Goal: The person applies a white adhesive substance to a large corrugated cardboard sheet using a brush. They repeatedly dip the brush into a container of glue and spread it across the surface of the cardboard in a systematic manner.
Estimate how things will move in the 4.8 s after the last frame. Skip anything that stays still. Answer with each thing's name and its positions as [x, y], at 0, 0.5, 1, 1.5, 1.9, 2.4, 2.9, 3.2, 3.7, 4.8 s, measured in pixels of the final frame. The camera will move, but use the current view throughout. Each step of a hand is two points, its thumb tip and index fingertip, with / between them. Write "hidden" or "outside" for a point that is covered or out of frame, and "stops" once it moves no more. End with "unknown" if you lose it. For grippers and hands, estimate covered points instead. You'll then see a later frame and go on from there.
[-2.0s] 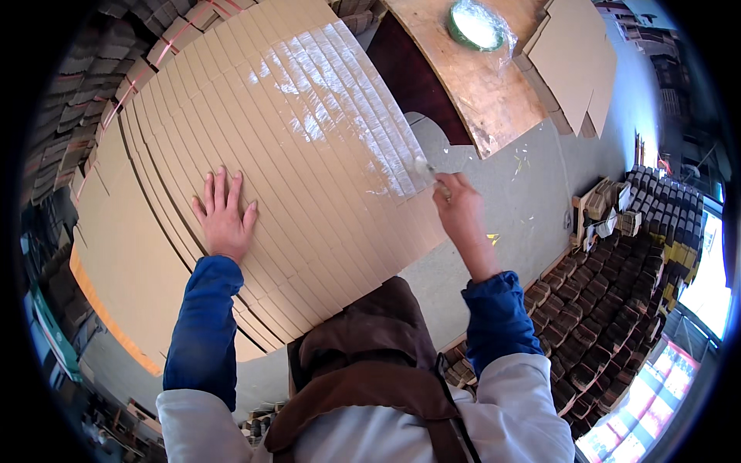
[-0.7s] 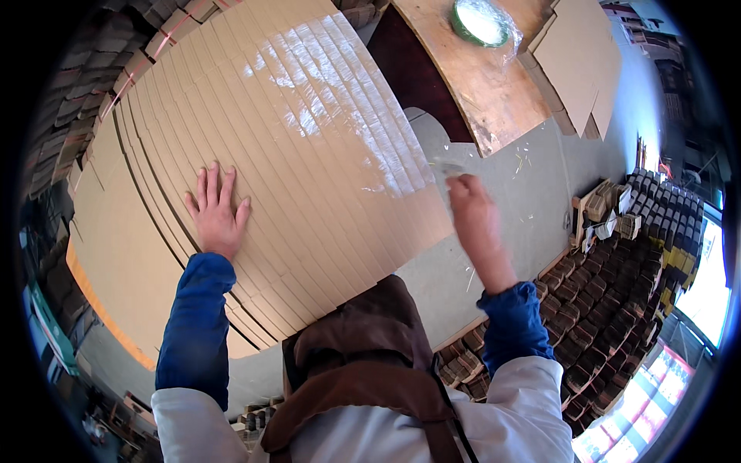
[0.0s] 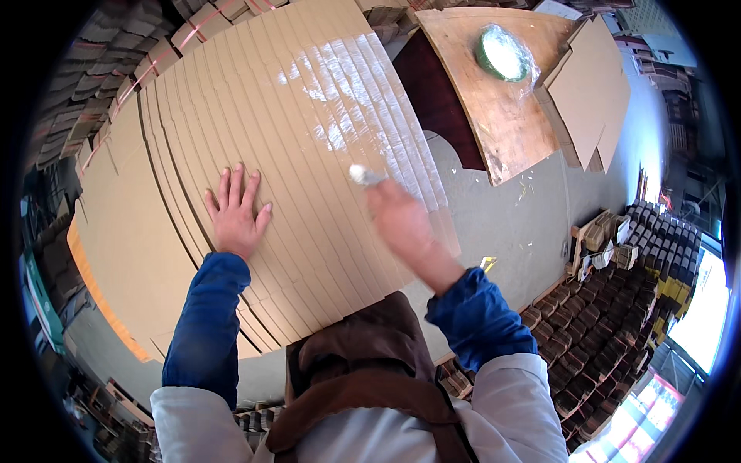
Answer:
glue brush with wooden handle: [372, 178] [375, 140] [364, 140] [507, 63] [507, 66] [521, 70] [525, 76] [535, 82] [445, 143] [353, 221]
right hand: [388, 193]/[385, 186] [389, 138]/[388, 137] [369, 163]/[367, 152] [506, 71]/[509, 65] [510, 67]/[510, 61] [526, 73]/[522, 68] [544, 75]/[536, 73] [547, 81]/[537, 77] [482, 140]/[471, 139] [367, 227]/[366, 212]

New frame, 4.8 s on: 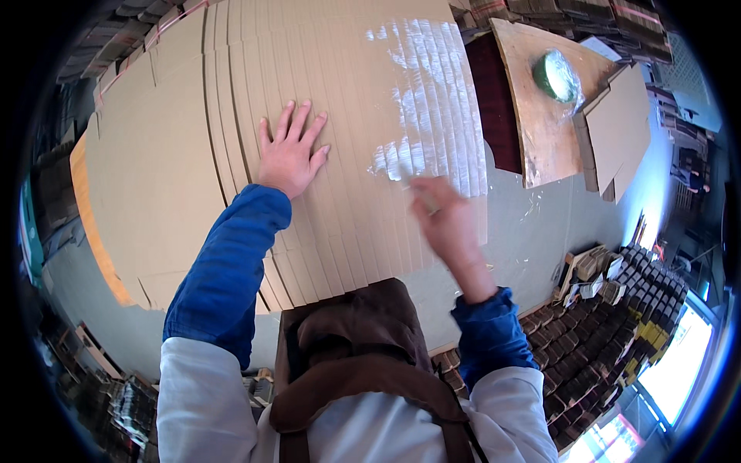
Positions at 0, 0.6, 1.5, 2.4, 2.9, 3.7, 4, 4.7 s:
glue brush with wooden handle: [413, 185] [400, 214] [450, 213] [480, 193] [472, 162] [380, 153] [388, 138] [438, 73]
right hand: [426, 194]/[429, 179] [412, 238]/[409, 220] [456, 243]/[448, 231] [476, 215]/[474, 200] [473, 183]/[472, 175] [395, 173]/[391, 168] [390, 163]/[391, 159] [447, 76]/[445, 73]

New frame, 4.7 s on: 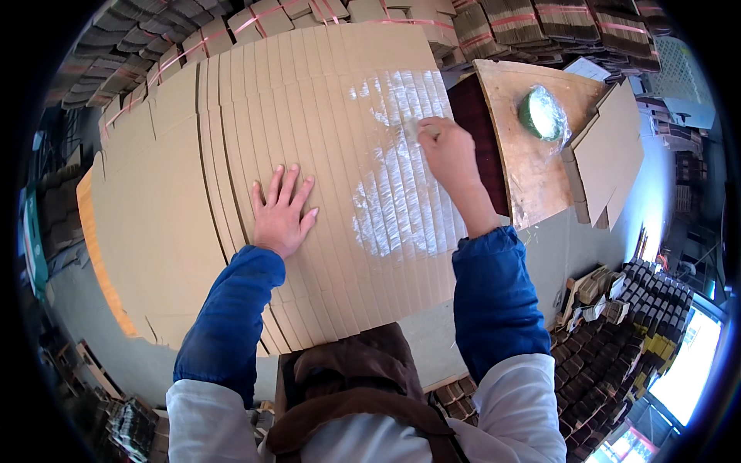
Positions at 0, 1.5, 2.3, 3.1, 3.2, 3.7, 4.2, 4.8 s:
glue brush with wooden handle: [419, 127] [483, 171] [474, 223] [495, 195] [478, 171] [468, 99] [446, 80] [436, 80]
right hand: [428, 130]/[427, 126] [488, 181]/[487, 175] [483, 233]/[483, 223] [497, 210]/[499, 199] [477, 189]/[479, 178] [472, 103]/[472, 98] [451, 76]/[449, 74] [445, 77]/[441, 74]

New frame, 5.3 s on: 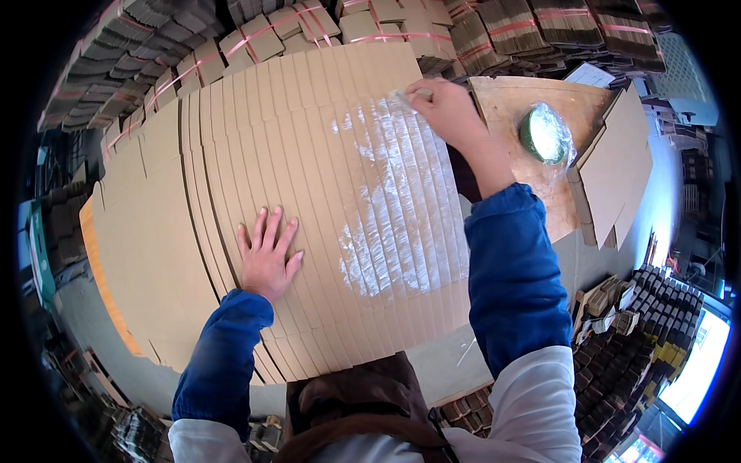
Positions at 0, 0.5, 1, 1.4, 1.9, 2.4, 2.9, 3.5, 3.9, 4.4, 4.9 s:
glue brush with wooden handle: [408, 100] [417, 99] [383, 106] [395, 101] [394, 116] [392, 145] [394, 181] [426, 189] [436, 217] [451, 219] [454, 187]
right hand: [415, 97]/[411, 93] [417, 94]/[419, 91] [389, 99]/[387, 96] [399, 94]/[396, 94] [396, 112]/[397, 110] [397, 150]/[399, 144] [400, 186]/[401, 178] [417, 213]/[420, 205] [418, 242]/[419, 235] [450, 226]/[453, 217] [457, 197]/[459, 189]

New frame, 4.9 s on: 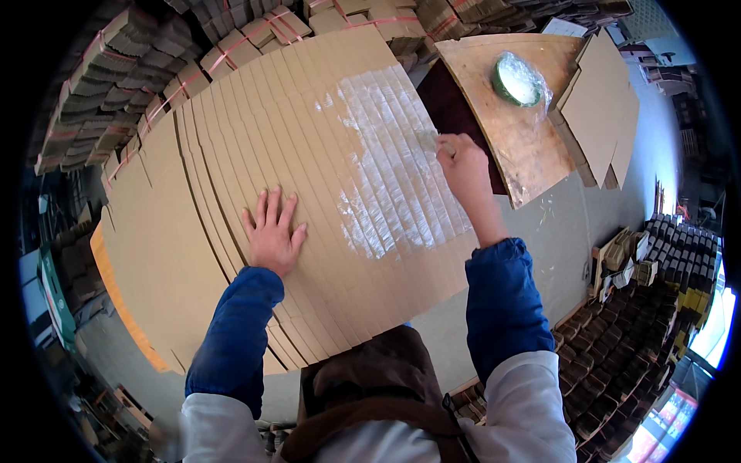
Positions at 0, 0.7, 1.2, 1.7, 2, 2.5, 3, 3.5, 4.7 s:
glue brush with wooden handle: [435, 142] [410, 113] [430, 135] [452, 174] [447, 181] [462, 194] [468, 223] [479, 215] [419, 173]
right hand: [440, 150]/[441, 143] [417, 112]/[416, 110] [438, 138]/[437, 133] [454, 186]/[454, 176] [448, 191]/[446, 183] [463, 204]/[463, 194] [472, 240]/[472, 228] [479, 236]/[480, 223] [428, 182]/[427, 172]

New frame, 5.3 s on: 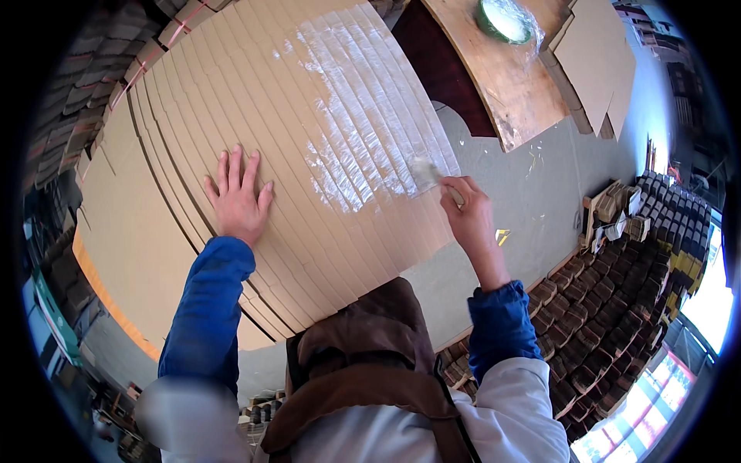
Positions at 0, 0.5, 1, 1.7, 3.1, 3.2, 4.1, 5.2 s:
glue brush with wooden handle: [433, 175] [407, 192] [386, 173] [373, 202] [531, 29] [533, 29] [520, 27] [340, 43]
right hand: [441, 196]/[442, 183] [416, 213]/[417, 199] [402, 201]/[400, 185] [390, 226]/[380, 215] [538, 38]/[538, 31] [541, 32]/[541, 27] [530, 28]/[525, 25] [394, 22]/[379, 26]

